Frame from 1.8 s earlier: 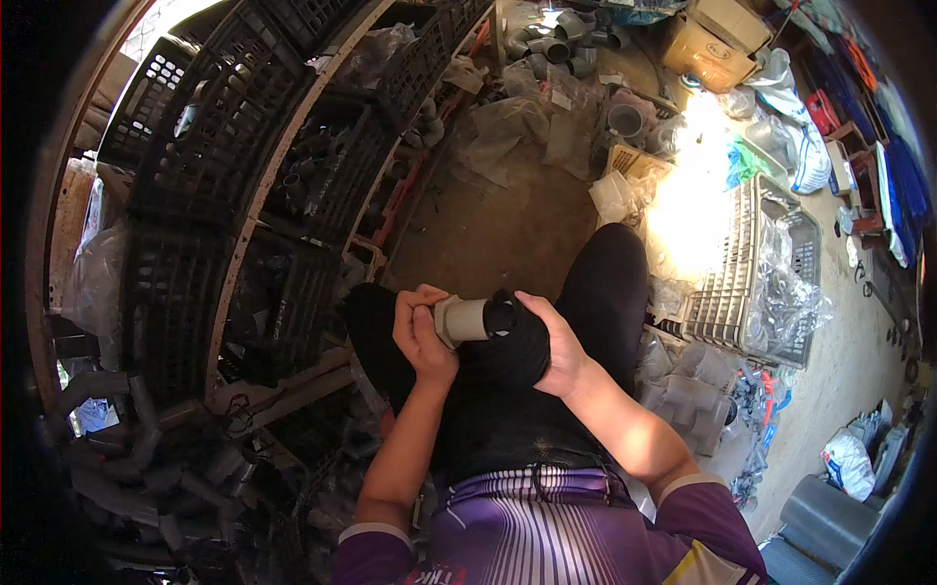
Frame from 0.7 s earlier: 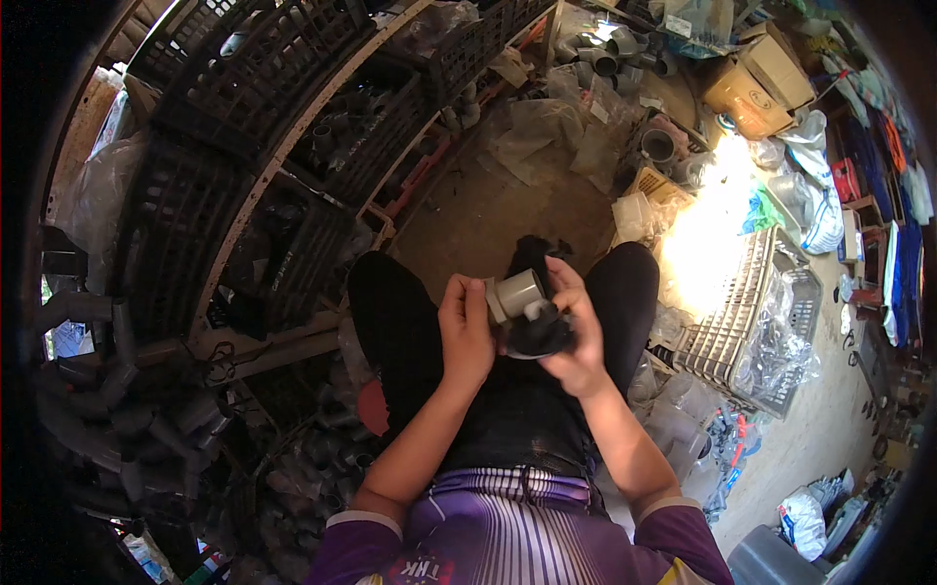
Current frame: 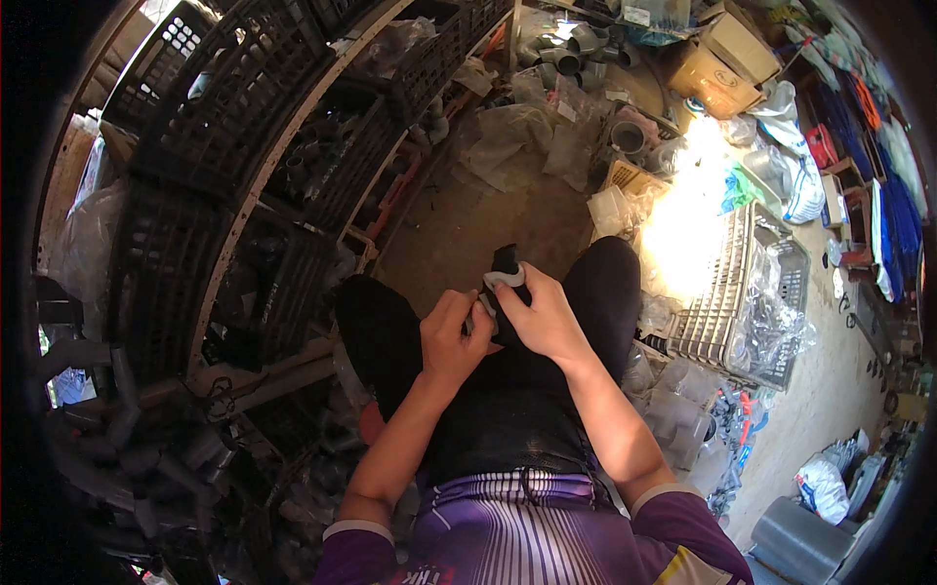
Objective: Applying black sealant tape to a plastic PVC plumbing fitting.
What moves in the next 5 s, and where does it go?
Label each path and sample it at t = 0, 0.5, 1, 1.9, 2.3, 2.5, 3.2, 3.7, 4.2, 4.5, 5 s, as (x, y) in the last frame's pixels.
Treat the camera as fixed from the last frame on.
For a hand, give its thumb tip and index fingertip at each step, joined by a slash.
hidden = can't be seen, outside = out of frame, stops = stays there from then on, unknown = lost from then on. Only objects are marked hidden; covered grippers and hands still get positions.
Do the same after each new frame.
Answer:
gray threaded PVC fitting: (486, 307) (482, 320) (456, 296) (453, 306) (446, 281) (470, 282) (454, 312) (456, 333) (457, 309) (458, 313) (467, 348)
black cloth with gray trim: (507, 282) (481, 278) (489, 281) (487, 290) (463, 322) (502, 321) (491, 307) (498, 329) (490, 364) (547, 329) (488, 327)
left hand: (475, 305)/(476, 298) (469, 312)/(468, 303) (456, 279)/(453, 280) (447, 294)/(453, 293) (414, 277)/(428, 282) (426, 267)/(445, 276) (451, 300)/(452, 296) (463, 323)/(436, 310) (420, 296)/(424, 289) (411, 303)/(430, 288) (436, 321)/(445, 328)
right hand: (500, 287)/(502, 277) (486, 285)/(489, 265) (482, 281)/(482, 258) (485, 289)/(493, 266) (462, 330)/(469, 319) (492, 323)/(497, 309) (483, 318)/(500, 314) (491, 340)/(516, 349) (480, 371)/(501, 372) (554, 328)/(563, 331) (493, 334)/(513, 332)

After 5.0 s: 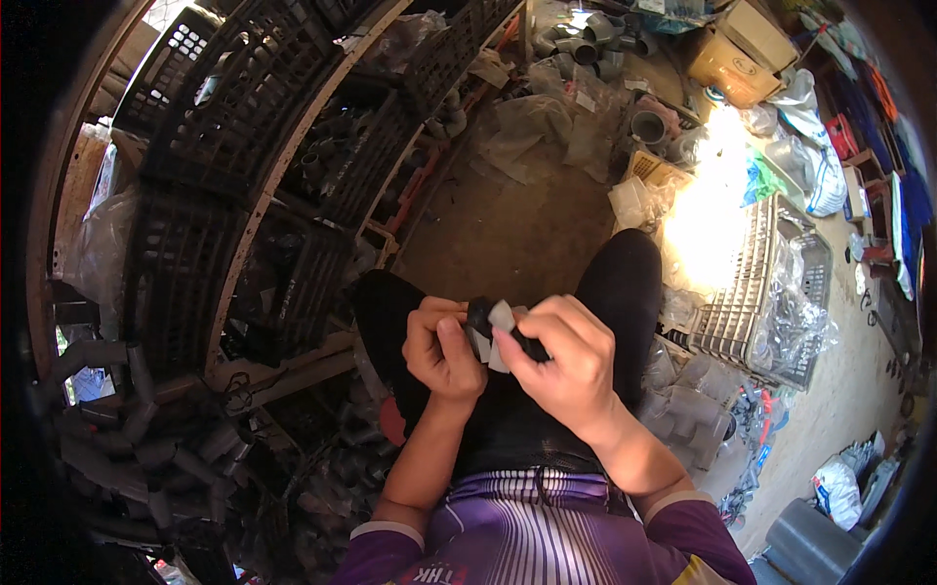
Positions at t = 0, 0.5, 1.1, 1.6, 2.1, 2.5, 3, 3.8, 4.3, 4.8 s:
gray threaded PVC fitting: (480, 345) (501, 376) (488, 395) (456, 307) (477, 330) (481, 331) (498, 303) (480, 318) (492, 360) (492, 367)
black cloth with gray trim: (501, 325) (511, 329) (496, 353) (477, 349) (530, 282) (583, 282) (551, 268) (491, 345) (526, 281) (507, 296)
left hand: (448, 318)/(458, 325) (466, 353)/(468, 358) (426, 326)/(465, 340) (426, 292)/(454, 304) (433, 290)/(450, 316) (442, 295)/(456, 312) (485, 316)/(485, 294) (458, 308)/(478, 319) (445, 332)/(479, 331) (455, 330)/(494, 342)
right hand: (506, 331)/(526, 330) (504, 330)/(512, 317) (497, 360)/(507, 340) (469, 346)/(492, 346) (532, 265)/(561, 261) (615, 247)/(619, 243) (557, 270)/(555, 268) (482, 338)/(508, 354) (513, 266)/(537, 276) (498, 281)/(508, 281)

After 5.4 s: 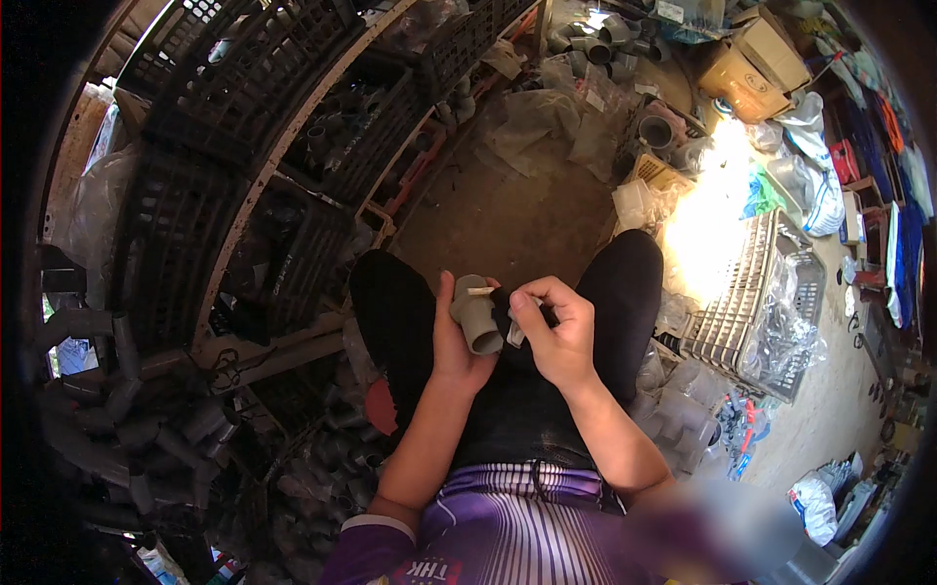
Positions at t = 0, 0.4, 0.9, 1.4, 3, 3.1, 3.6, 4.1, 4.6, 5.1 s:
gray threaded PVC fitting: (476, 313) (482, 329) (476, 321) (459, 293) (454, 282) (455, 285) (443, 289) (466, 300) (452, 289) (457, 299)
black cloth with gray trim: (518, 319) (505, 314) (492, 307) (541, 302) (536, 301) (532, 300) (514, 306) (502, 287) (520, 308) (516, 299)
left hand: (443, 274)/(489, 283) (457, 278)/(489, 290) (465, 271)/(483, 295) (444, 246)/(470, 267) (439, 236)/(480, 272) (444, 238)/(485, 273) (425, 245)/(468, 268) (443, 249)/(472, 260) (416, 238)/(463, 259) (431, 244)/(462, 263)
right hand: (514, 297)/(515, 302) (491, 323)/(492, 301) (488, 309)/(505, 301) (534, 291)/(540, 286) (520, 295)/(525, 285) (520, 291)/(526, 280) (515, 322)/(506, 307) (484, 285)/(487, 268) (513, 302)/(517, 293) (508, 299)/(509, 287)

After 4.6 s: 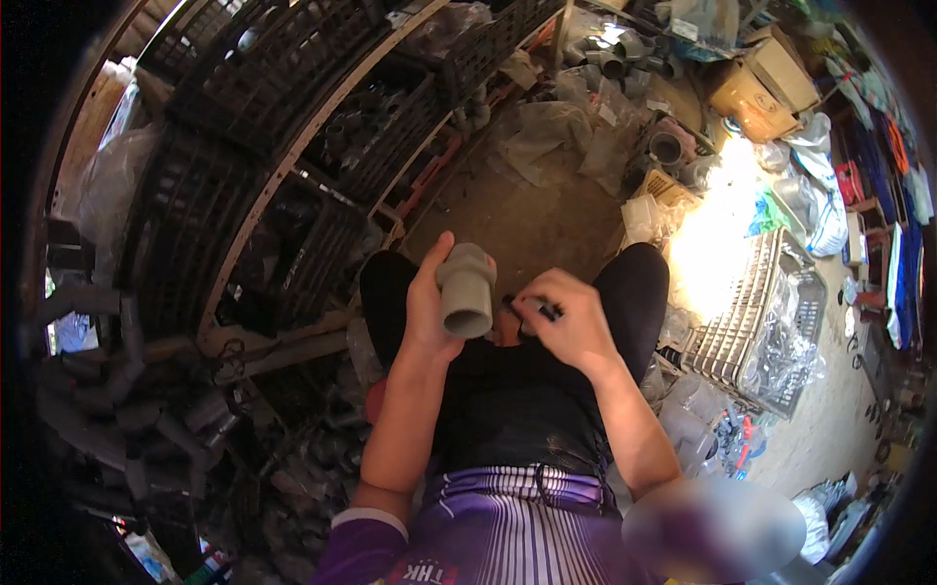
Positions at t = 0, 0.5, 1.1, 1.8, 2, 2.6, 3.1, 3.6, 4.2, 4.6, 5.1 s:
gray threaded PVC fitting: (467, 290) (472, 300) (474, 301) (471, 301) (480, 308) (461, 309) (463, 312) (467, 308) stops
black cloth with gray trim: (533, 312) (530, 302) (517, 295) (521, 297) (525, 300) (535, 305) (511, 310) (538, 321) (536, 326) (510, 340) (524, 313)
left hand: (435, 238)/(479, 261) (449, 245)/(478, 265) (452, 245)/(478, 262) (445, 241)/(478, 263) (455, 244)/(490, 279) (431, 252)/(479, 281) (437, 264)/(477, 273) (445, 260)/(491, 286) (452, 261)/(497, 288) (449, 264)/(494, 288) (453, 269)/(500, 285)
right hand: (526, 305)/(530, 297) (521, 303)/(523, 290) (503, 294)/(509, 278) (503, 291)/(509, 278) (510, 297)/(515, 282) (520, 307)/(521, 295) (495, 302)/(499, 291) (517, 308)/(522, 299) (517, 314)/(521, 304) (503, 326)/(507, 317) (510, 308)/(517, 297)

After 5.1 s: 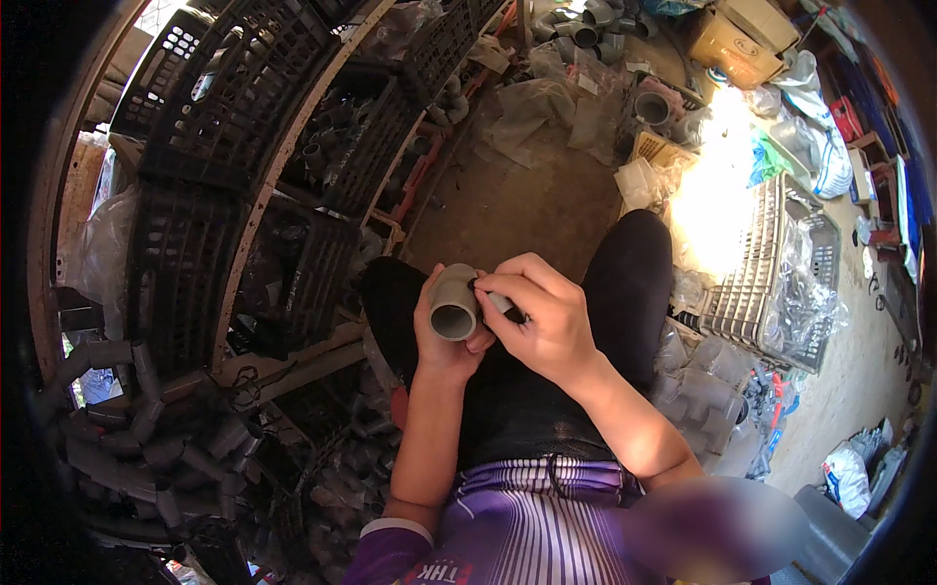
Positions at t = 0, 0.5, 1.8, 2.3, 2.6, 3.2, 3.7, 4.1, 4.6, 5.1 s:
gray threaded PVC fitting: (454, 301) (460, 304) (456, 310) (477, 311) (483, 309) (473, 294) (473, 274) (481, 282) (463, 297) (479, 296)
black cloth with gray trim: (502, 304) (524, 323) (516, 326) (531, 313) (525, 301) (552, 302) (549, 283) (562, 301) (586, 290) (590, 282)
left hand: (431, 268)/(480, 278) (442, 266)/(487, 288) (454, 266)/(487, 295) (449, 258)/(494, 280) (447, 256)/(481, 274) (437, 242)/(476, 260) (421, 241)/(468, 250) (431, 257)/(470, 261) (443, 271)/(485, 283) (450, 271)/(496, 280)
right hand: (488, 301)/(491, 289) (503, 315)/(508, 301) (499, 321)/(503, 309) (505, 304)/(512, 292) (497, 295)/(501, 282) (530, 293)/(534, 283) (532, 270)/(534, 259) (550, 269)/(554, 256) (602, 248)/(607, 237) (611, 245)/(611, 234)

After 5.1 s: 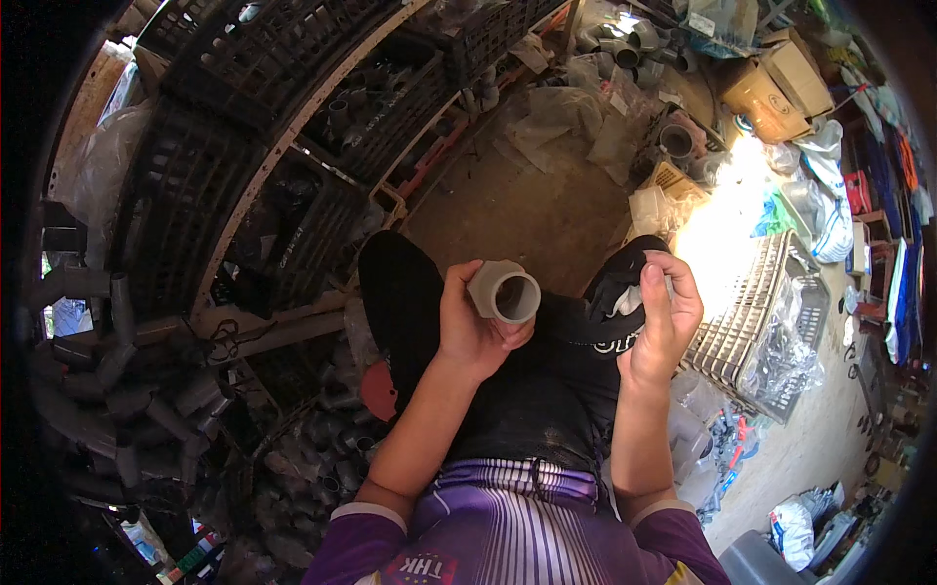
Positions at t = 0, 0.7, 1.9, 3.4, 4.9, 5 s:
gray threaded PVC fitting: (502, 291) (533, 304) (533, 294) (532, 305) (535, 310) (539, 311)
black cloth with gray trim: (618, 300) (636, 297) (594, 282) (593, 317) (588, 332) (594, 331)
left hand: (477, 260)/(523, 279) (500, 280)/(527, 279) (562, 327)/(534, 263) (553, 331)/(543, 277) (538, 336)/(538, 288) (543, 339)/(542, 287)
right hand: (646, 269)/(647, 258) (720, 260)/(698, 252) (574, 308)/(603, 255) (580, 320)/(583, 294) (568, 331)/(579, 320) (566, 324)/(575, 316)

